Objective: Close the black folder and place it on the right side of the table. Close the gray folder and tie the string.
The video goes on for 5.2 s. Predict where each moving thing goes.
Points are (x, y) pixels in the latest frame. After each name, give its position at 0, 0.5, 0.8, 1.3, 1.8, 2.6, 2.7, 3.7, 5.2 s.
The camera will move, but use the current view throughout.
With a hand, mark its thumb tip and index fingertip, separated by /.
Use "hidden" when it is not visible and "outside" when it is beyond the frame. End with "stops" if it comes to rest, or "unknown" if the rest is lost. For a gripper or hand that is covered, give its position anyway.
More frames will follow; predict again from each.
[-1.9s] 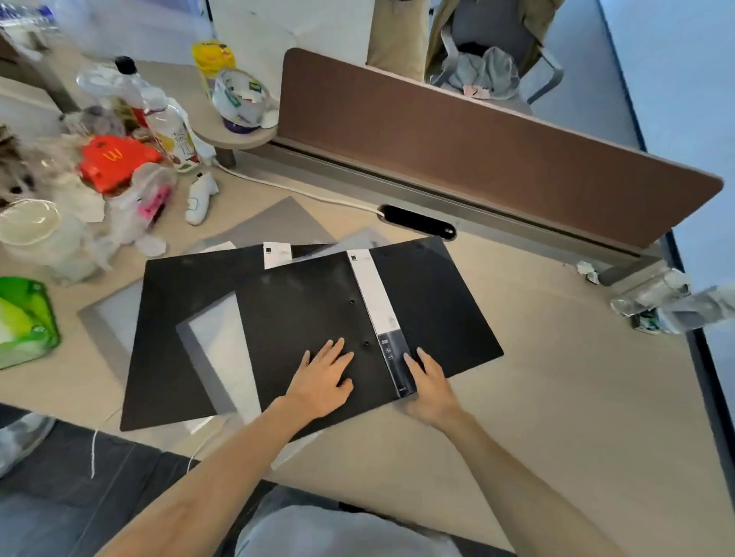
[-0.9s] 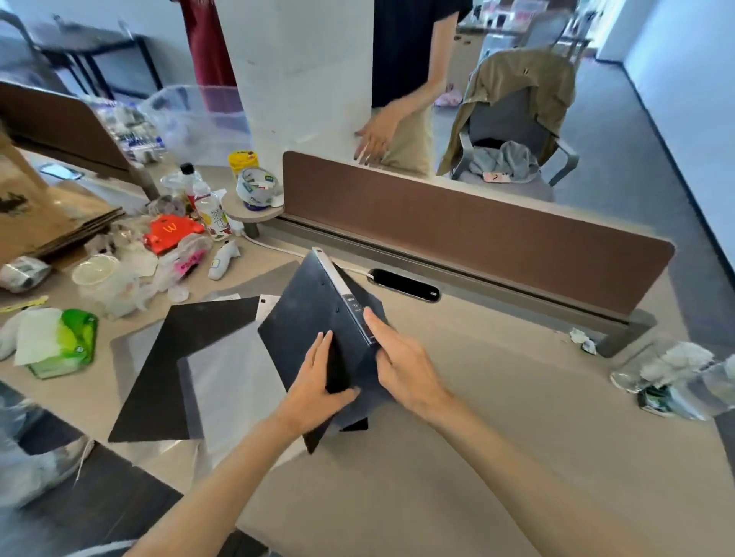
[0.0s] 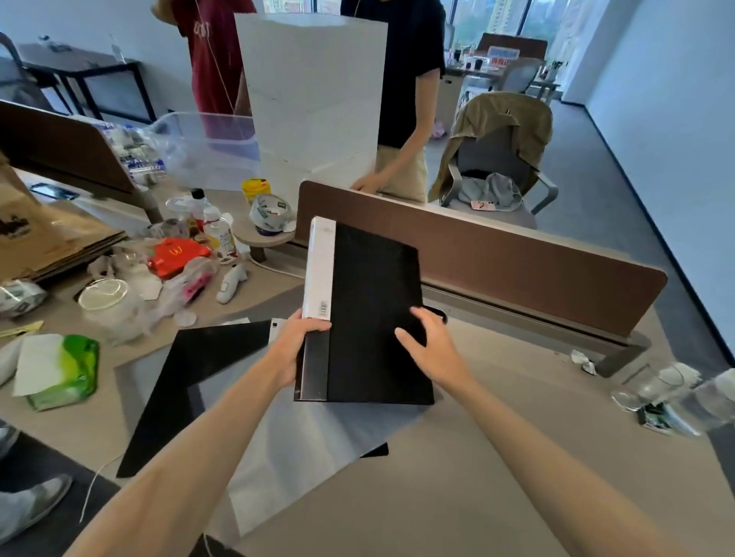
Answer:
black folder with white spine label: (365, 316) (425, 377) (507, 462) (558, 481) (562, 465) stops
translucent gray string-tie folder: (293, 431) (293, 431) (293, 431) (293, 431) (293, 431) (274, 351) (273, 349) (437, 338) (264, 350)
left hand: (333, 325)/(330, 308) (385, 352)/(387, 346) (463, 416)/(458, 406) (503, 443)/(501, 432) (399, 428)/(404, 422) (299, 418)/(326, 396) (298, 415)/(324, 395) (352, 333)/(340, 329) (273, 381)/(271, 351)
right hand: (397, 330)/(409, 309) (478, 386)/(488, 379) (569, 471)/(579, 459) (590, 474)/(603, 459) (475, 432)/(470, 421) (406, 392)/(405, 394) (400, 380)/(397, 382) (442, 343)/(432, 331) (383, 392)/(387, 380)

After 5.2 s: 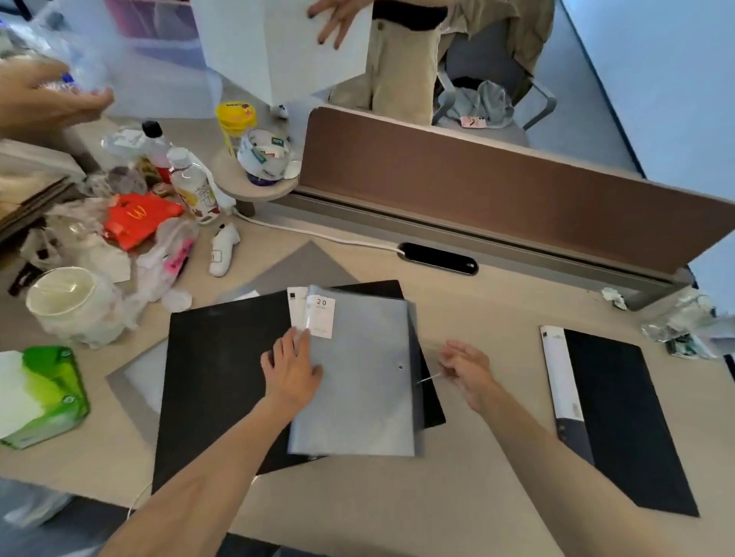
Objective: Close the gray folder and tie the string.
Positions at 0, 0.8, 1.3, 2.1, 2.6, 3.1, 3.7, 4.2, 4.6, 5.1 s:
translucent gray string-tie folder: (358, 373) (390, 384) (421, 392) (402, 390) stops
left hand: (316, 367)/(305, 333) (400, 419)/(402, 378) (415, 432)/(425, 398) (430, 415)/(438, 393) (436, 412)/(435, 393) (425, 421)/(432, 394) (424, 418)/(428, 391) (428, 424)/(423, 393) (408, 414)/(422, 384) (403, 417)/(419, 381)
right hand: (443, 365)/(443, 349) (500, 376)/(492, 383) (503, 395)/(500, 402) (432, 362)/(429, 371) (431, 367)/(431, 373) (434, 374)/(432, 374) (450, 369)/(451, 367) (460, 398)/(459, 400) (443, 401)/(441, 403) (437, 375)/(435, 373)

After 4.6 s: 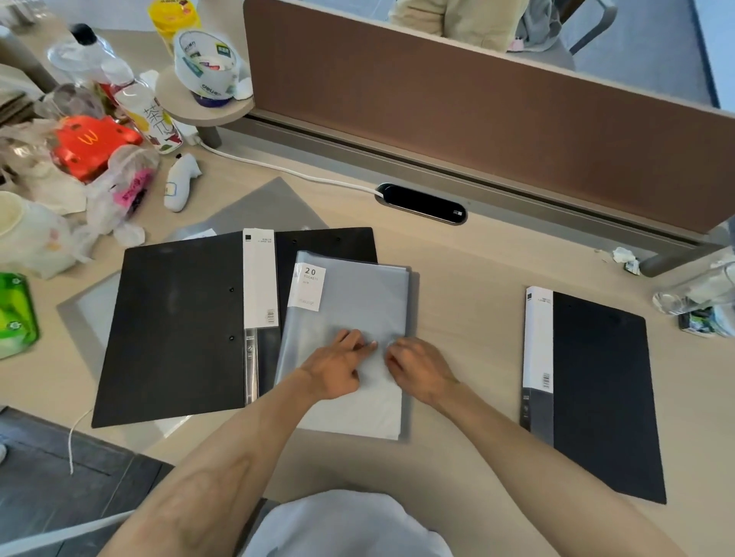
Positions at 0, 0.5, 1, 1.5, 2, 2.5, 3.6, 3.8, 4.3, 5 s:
translucent gray string-tie folder: (348, 345) (349, 344) (347, 344) (347, 345) (346, 345) (346, 344) (389, 352) (434, 347) (570, 413) (580, 387)
left hand: (353, 368)/(375, 339) (349, 371)/(371, 336) (348, 368)/(372, 335) (350, 371)/(373, 336) (351, 371)/(374, 336) (352, 366)/(374, 335) (352, 320)/(356, 310) (398, 313)/(400, 301) (537, 382)/(534, 376) (558, 376)/(558, 353)
right hand: (392, 358)/(391, 360) (391, 331)/(390, 329) (414, 352)/(410, 352) (403, 351)/(401, 352) (397, 353)/(403, 352) (414, 359)/(402, 355) (450, 361)/(447, 364) (514, 356)/(502, 363) (649, 438)/(649, 424) (645, 399)/(642, 391)

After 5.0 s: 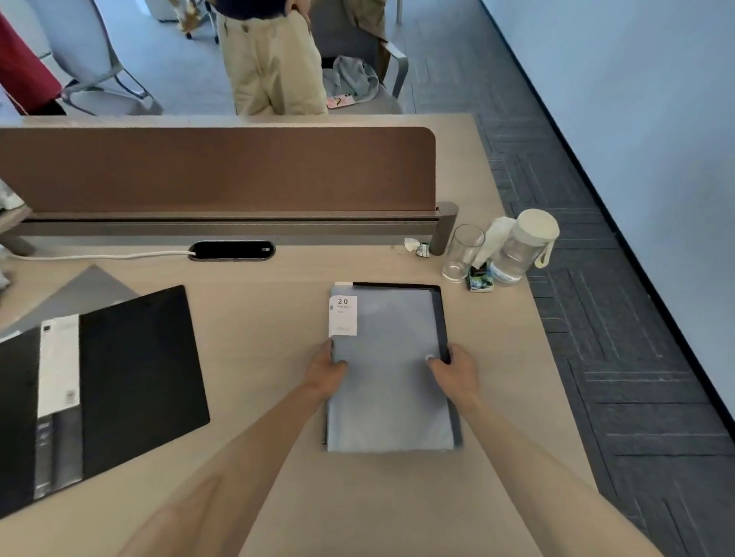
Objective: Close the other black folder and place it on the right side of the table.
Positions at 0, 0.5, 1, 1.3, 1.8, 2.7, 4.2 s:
translucent gray string-tie folder: (390, 368) (395, 349) stops
black folder with white spine label: (63, 396) (63, 396) (63, 396) (68, 406) (81, 406) (93, 385) (116, 310)
left hand: (339, 364)/(345, 343) (230, 386)/(244, 371) (31, 427)/(49, 410) (42, 433)/(40, 401) (62, 443)/(55, 399) (72, 464)/(69, 384) (28, 341)/(48, 333)
right hand: (427, 360)/(439, 353) (303, 362)/(293, 356) (140, 387)/(148, 375) (145, 381)/(175, 364) (154, 359)/(178, 369) (213, 351)/(220, 368) (151, 317)/(190, 279)

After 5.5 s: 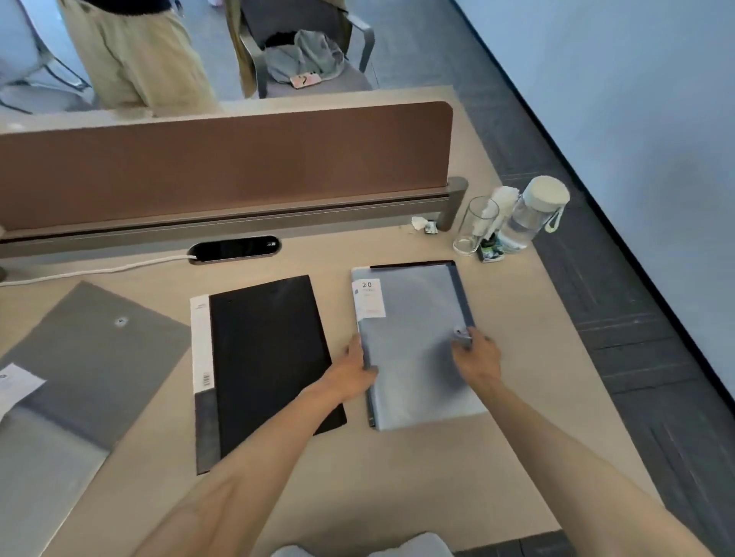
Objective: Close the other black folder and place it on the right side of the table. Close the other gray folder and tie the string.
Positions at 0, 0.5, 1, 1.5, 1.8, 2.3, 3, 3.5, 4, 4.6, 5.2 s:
black folder with white spine label: (418, 339) (416, 333) (268, 356) (309, 355) (332, 348) stops
translucent gray string-tie folder: (418, 346) (417, 340) (265, 364) (308, 363) (335, 356) stops
translucent gray string-tie folder: (52, 413) (52, 413) (52, 413) (52, 413) (52, 413) (52, 413) (71, 429) (68, 439) (74, 413) (75, 355) (127, 425)
left hand: (379, 367)/(367, 335) (396, 339)/(385, 330) (233, 371)/(215, 350) (264, 370)/(256, 348) (250, 379)/(258, 369) (103, 449)/(115, 440) (101, 486)/(74, 430) (45, 511)/(42, 452) outside outside (30, 497)/(19, 454)
right hand: (453, 346)/(465, 335) (459, 324)/(458, 337) (312, 341)/(323, 342) (337, 351)/(355, 338) (354, 339)/(357, 323) (200, 367)/(192, 358) (141, 447)/(138, 412) (177, 405)/(192, 388) (172, 384)/(166, 368) (120, 365)/(139, 337) (177, 431)/(172, 430)

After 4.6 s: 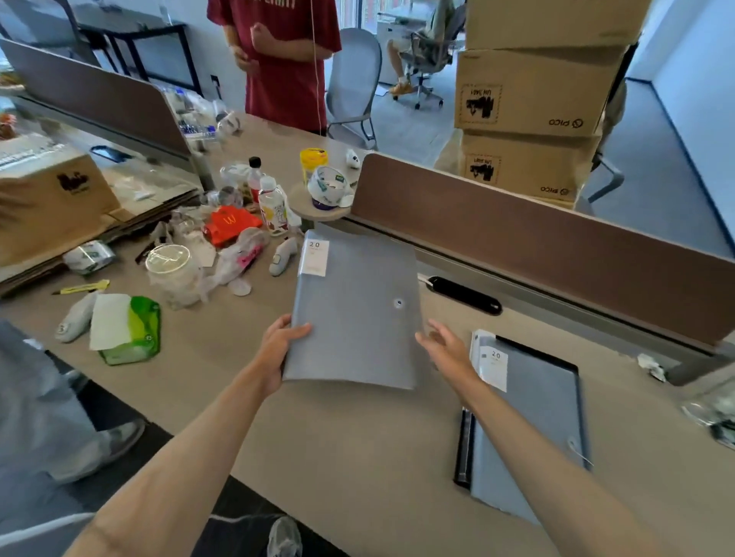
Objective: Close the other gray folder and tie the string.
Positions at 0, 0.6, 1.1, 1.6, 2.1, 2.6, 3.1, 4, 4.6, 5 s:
translucent gray string-tie folder: (356, 308) (329, 367) (328, 370) (333, 377) stops
left hand: (315, 330)/(309, 323) (284, 380)/(288, 348) (322, 408)/(330, 394) (326, 416)/(333, 400) (331, 407)/(346, 380) (327, 407)/(345, 380) (327, 412)/(359, 384) (330, 410)/(360, 386) (335, 405)/(362, 379) (327, 419)/(355, 388)
right hand: (416, 334)/(423, 322) (392, 403)/(385, 400) (384, 389)/(385, 399) (380, 376)/(388, 401) (408, 415)/(399, 406) (408, 412)/(409, 409) (382, 397)/(385, 404) (356, 377)/(359, 380) (384, 373)/(383, 376) (384, 410)/(378, 402)

